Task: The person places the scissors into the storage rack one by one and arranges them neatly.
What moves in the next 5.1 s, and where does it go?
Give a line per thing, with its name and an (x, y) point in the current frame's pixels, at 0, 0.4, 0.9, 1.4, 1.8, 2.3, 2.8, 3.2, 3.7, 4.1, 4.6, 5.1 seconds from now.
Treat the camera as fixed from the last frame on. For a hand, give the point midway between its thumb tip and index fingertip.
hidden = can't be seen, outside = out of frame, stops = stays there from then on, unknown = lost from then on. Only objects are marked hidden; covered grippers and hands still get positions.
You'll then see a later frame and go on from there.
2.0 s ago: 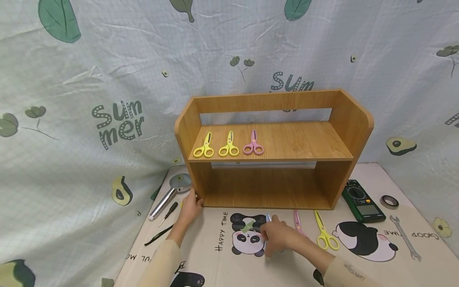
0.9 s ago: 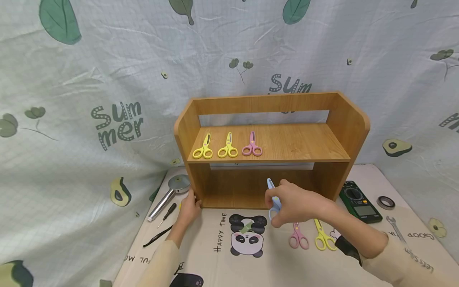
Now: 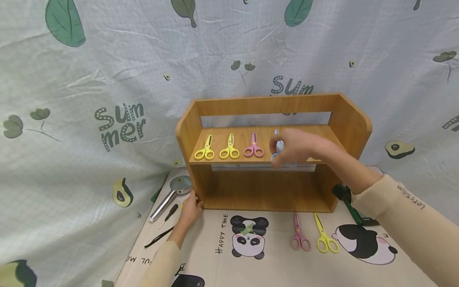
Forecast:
right hand: (272, 161) (267, 150) (264, 147) (268, 151) (268, 151) (268, 151) (269, 150) (269, 153) (275, 209) (285, 239) (289, 244) (290, 244)

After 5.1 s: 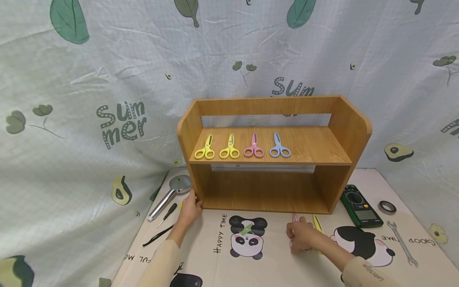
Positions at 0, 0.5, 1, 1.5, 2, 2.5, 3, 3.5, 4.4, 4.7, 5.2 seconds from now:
pink scissors: (297, 234) (297, 233) (297, 233) (297, 233) (297, 233) (295, 233) (297, 227) (303, 214) (303, 157) (303, 146) (304, 147)
right hand: (288, 244) (287, 245) (288, 246) (288, 246) (288, 246) (289, 246) (290, 244) (296, 233) (295, 168) (291, 156) (291, 152)

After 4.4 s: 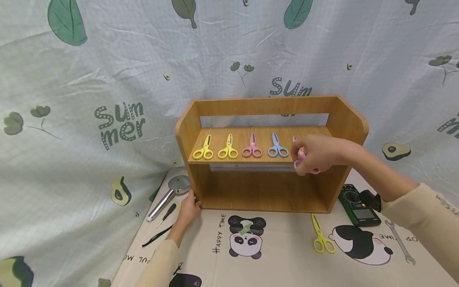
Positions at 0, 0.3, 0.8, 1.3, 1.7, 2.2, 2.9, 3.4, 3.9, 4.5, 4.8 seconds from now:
pink scissors: (301, 156) (301, 146) stops
right hand: (293, 168) (289, 156) (289, 152) (292, 152) (293, 152) (292, 153) (291, 153) (293, 151) (300, 204) (309, 244) (311, 249)

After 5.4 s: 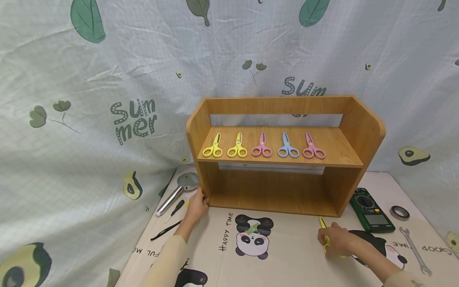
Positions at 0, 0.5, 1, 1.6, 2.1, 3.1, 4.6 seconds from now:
yellow scissors: (328, 238) (328, 238) (327, 238) (327, 239) (327, 241) (335, 220) (343, 145)
right hand: (320, 250) (320, 251) (321, 250) (321, 252) (321, 253) (331, 237) (327, 152)

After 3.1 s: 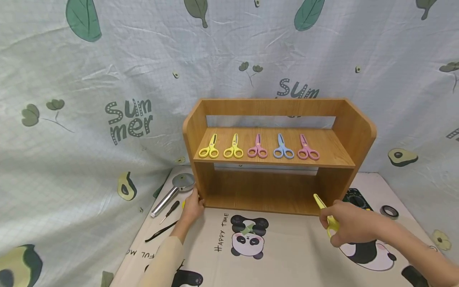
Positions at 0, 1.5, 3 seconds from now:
yellow scissors: (329, 218) (337, 146) (335, 151)
right hand: (325, 235) (321, 153) (320, 156)

